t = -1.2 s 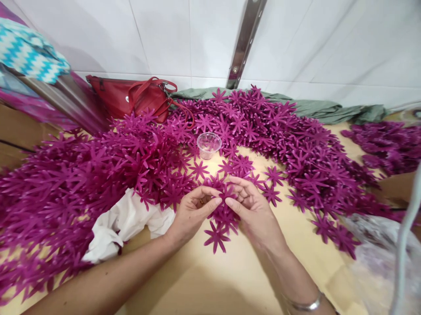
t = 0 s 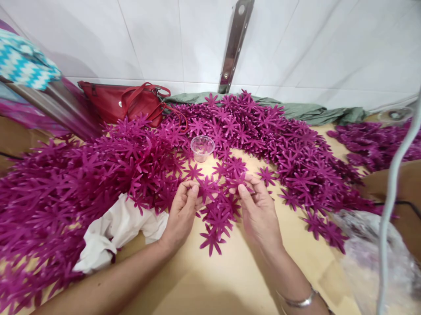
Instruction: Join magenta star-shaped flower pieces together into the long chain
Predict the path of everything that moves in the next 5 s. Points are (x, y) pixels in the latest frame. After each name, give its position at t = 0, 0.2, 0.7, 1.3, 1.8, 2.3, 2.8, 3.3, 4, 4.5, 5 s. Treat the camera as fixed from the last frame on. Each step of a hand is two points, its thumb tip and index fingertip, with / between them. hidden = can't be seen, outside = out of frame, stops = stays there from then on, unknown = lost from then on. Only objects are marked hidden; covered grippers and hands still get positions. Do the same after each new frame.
small stack of magenta flower pieces: (206, 188) (206, 186) (213, 190) (213, 196) (211, 193) (207, 187) (212, 188) (213, 198) (218, 199) hidden hidden
small heap of loose magenta flowers: (218, 220) (218, 220) (218, 220) (218, 220) (218, 220) (218, 220) (218, 220) (218, 220) (218, 220) (218, 220) (219, 197)
left hand: (199, 185)/(198, 188) (201, 187)/(200, 181) (210, 191)/(202, 183) (216, 200)/(210, 197) (214, 196)/(211, 195) (206, 189)/(202, 179) (210, 193)/(204, 183) (218, 201)/(213, 204) (221, 204)/(218, 204) (212, 201)/(213, 199) (220, 229)/(232, 226)
right hand: (240, 184)/(242, 176) (234, 186)/(240, 178) (230, 190)/(235, 185) (219, 202)/(217, 200) (243, 184)/(241, 186) (239, 183)/(240, 179) (232, 189)/(233, 179) (218, 202)/(216, 197) (257, 176)/(242, 176) (233, 182)/(227, 183) (238, 177)/(233, 167)

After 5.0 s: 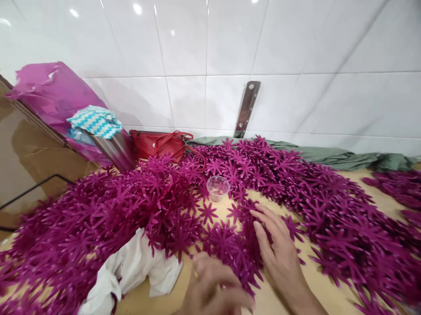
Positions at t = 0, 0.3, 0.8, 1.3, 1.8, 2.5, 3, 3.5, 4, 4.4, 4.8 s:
bunch of magenta flower pieces: hidden hidden hidden (264, 225) (260, 223) (251, 230) (247, 230) (278, 226) (233, 232) (234, 233) (236, 239)
small heap of loose magenta flowers: (234, 249) (226, 251) (213, 238) (190, 210) (197, 230) (197, 228) (188, 217) (194, 223) stops
right hand: (256, 226)/(250, 213) (241, 237)/(232, 224) (245, 229)/(235, 217) (258, 221)/(254, 213) (255, 224)/(255, 211) (247, 233)/(245, 217) (248, 232)/(243, 214) (272, 225)/(275, 221) (236, 265)/(222, 271) (239, 242)/(243, 220) (238, 239)/(244, 244)

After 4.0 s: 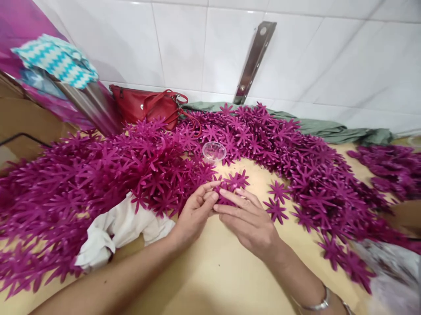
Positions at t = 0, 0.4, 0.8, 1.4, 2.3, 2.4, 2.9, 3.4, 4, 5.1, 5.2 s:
bunch of magenta flower pieces: (226, 191) (227, 192) (229, 197) (214, 189) (209, 187) (209, 189) (208, 204) (236, 231) (207, 190) (224, 205) (224, 205)
left hand: (218, 192)/(219, 183) (219, 192)/(220, 185) (227, 201)/(224, 192) (215, 189)/(211, 184) (210, 189)/(206, 173) (213, 190)/(209, 175) (210, 197)/(212, 203) (238, 239)/(249, 224) (213, 192)/(213, 183) (228, 204)/(221, 202) (228, 203)/(221, 203)
right hand: (227, 217)/(214, 221) (232, 199)/(237, 181) (230, 196)/(236, 201) (253, 182)/(256, 178) (238, 192)/(239, 190) (232, 197)/(231, 194) (244, 191)/(239, 182) (255, 184)/(257, 179) (229, 210)/(231, 200) (223, 209)/(224, 199) (225, 205)/(226, 201)

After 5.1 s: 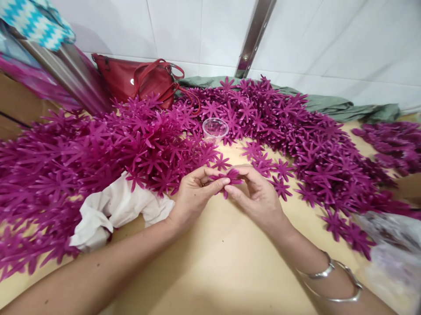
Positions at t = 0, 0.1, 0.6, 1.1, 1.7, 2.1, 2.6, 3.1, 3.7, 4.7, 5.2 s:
bunch of magenta flower pieces: (228, 180) (227, 181) (228, 188) (265, 165) (230, 172) (233, 172) (223, 176) (228, 177) (211, 169) (224, 173) (225, 176)
left hand: (233, 178)/(224, 178) (233, 177)/(225, 179) (234, 179)/(228, 186) (234, 182)/(237, 174) unknown
right hand: (226, 185)/(228, 175) (229, 181)/(229, 177) (218, 197)/(212, 173) (257, 160)/(250, 164) (237, 175)/(226, 163) (230, 176)/(231, 180) (229, 181)/(226, 182) (238, 170)/(238, 184) (247, 164)/(250, 170) (234, 173)/(234, 175) (233, 175)/(233, 173)

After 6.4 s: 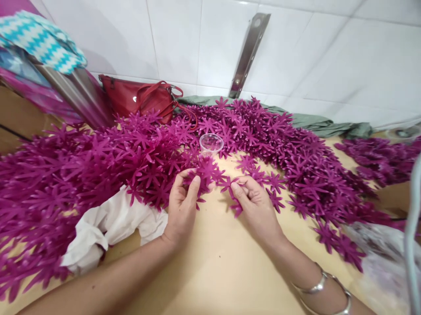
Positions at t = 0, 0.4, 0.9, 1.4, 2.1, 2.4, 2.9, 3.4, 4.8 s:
bunch of magenta flower pieces: (199, 178) (206, 184) (212, 187) (201, 184) (213, 182) (208, 186) (218, 192) (219, 189) (207, 184)
left hand: (199, 176)/(195, 173) (206, 182)/(204, 177) (216, 187)/(214, 183) (207, 182)/(204, 175) (224, 187)/(220, 178) (215, 185)/(207, 173) (228, 193)/(222, 189) (225, 190)/(220, 184) (214, 185)/(206, 176)
right hand: (231, 184)/(231, 190) (235, 186)/(227, 179) (239, 183)/(233, 185) (235, 182)/(235, 186) (241, 181)/(230, 167) (252, 181)/(235, 168) (229, 188)/(231, 194) (234, 185)/(239, 182) (240, 180)/(236, 184)

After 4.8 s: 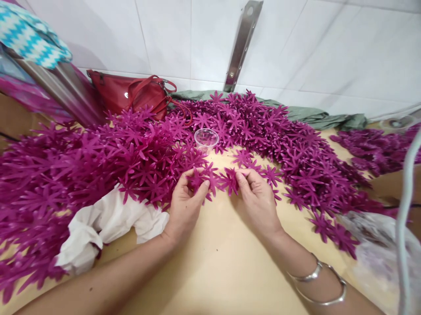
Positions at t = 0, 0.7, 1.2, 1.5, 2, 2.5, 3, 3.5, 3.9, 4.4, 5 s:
bunch of magenta flower pieces: (203, 179) (202, 178) (211, 182) (193, 179) (209, 183) (199, 174) (202, 177) (199, 174) (198, 173) (194, 168) (203, 173)
left hand: (209, 179)/(201, 171) (200, 179)/(205, 170) (212, 182)/(212, 181) (199, 171)/(197, 172) (212, 182)/(211, 183) (200, 173)/(201, 173) (206, 177)/(208, 173) (199, 172)/(201, 164) (198, 171)/(199, 162) (193, 168)/(193, 158) (205, 183)/(210, 166)
right hand: (236, 173)/(231, 178) (238, 171)/(239, 175) (227, 181)/(228, 176) (233, 175)/(233, 173) (229, 178)/(231, 175) (223, 184)/(219, 176) (236, 174)/(241, 176) (232, 174)/(234, 171) (234, 172)/(237, 181) (237, 172)/(233, 180) (254, 169)/(237, 168)

